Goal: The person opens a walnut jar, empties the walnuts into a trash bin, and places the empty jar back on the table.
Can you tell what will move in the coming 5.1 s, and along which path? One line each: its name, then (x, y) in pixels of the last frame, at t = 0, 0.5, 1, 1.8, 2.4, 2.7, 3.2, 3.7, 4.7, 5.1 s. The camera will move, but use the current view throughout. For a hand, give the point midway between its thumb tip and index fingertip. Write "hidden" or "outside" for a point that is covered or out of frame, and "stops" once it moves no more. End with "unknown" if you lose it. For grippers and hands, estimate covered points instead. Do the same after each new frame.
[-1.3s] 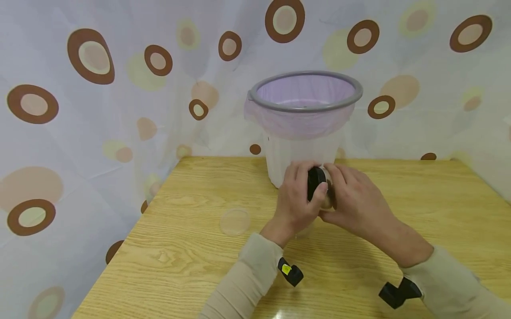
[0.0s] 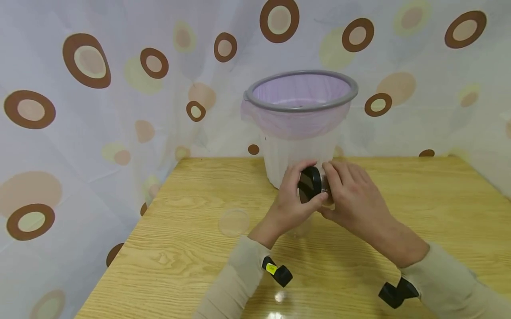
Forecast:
black jar lid: (310, 184) (308, 186) (308, 191) (310, 188) (310, 189) (309, 188) (289, 184) (255, 186) (257, 191) (258, 196)
bunch of walnuts: hidden hidden hidden hidden hidden (334, 193) (340, 194) (340, 192) (344, 191) (350, 187)
left hand: (324, 176) (320, 178) (318, 178) (320, 182) (320, 178) (319, 178) (300, 176) (271, 179) (268, 188) (270, 192)
right hand: (326, 186) (326, 187) (326, 189) (328, 190) (330, 191) (332, 189) (338, 190) (339, 190) (342, 189) (347, 185)

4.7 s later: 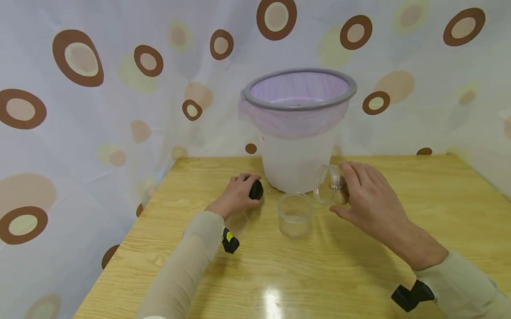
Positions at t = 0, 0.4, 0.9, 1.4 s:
clear plastic jar: (335, 186) (340, 182) (343, 170) hidden
bunch of walnuts: (342, 191) (348, 186) (351, 177) hidden
right hand: (340, 189) (345, 184) (349, 173) unknown

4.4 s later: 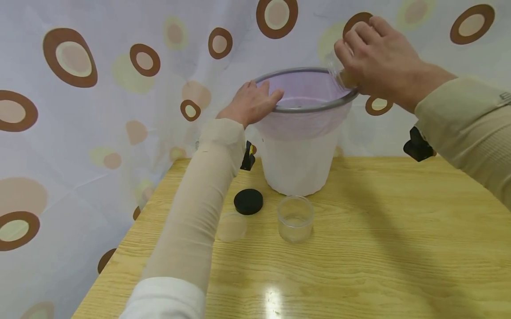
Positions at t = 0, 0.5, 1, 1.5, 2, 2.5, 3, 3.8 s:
clear plastic jar: (342, 66) (341, 70) (338, 69) (345, 67) (364, 61) (374, 79) (372, 115) hidden
right hand: (355, 68) (354, 64) (347, 56) (358, 71) (373, 67) (375, 86) (370, 121) unknown

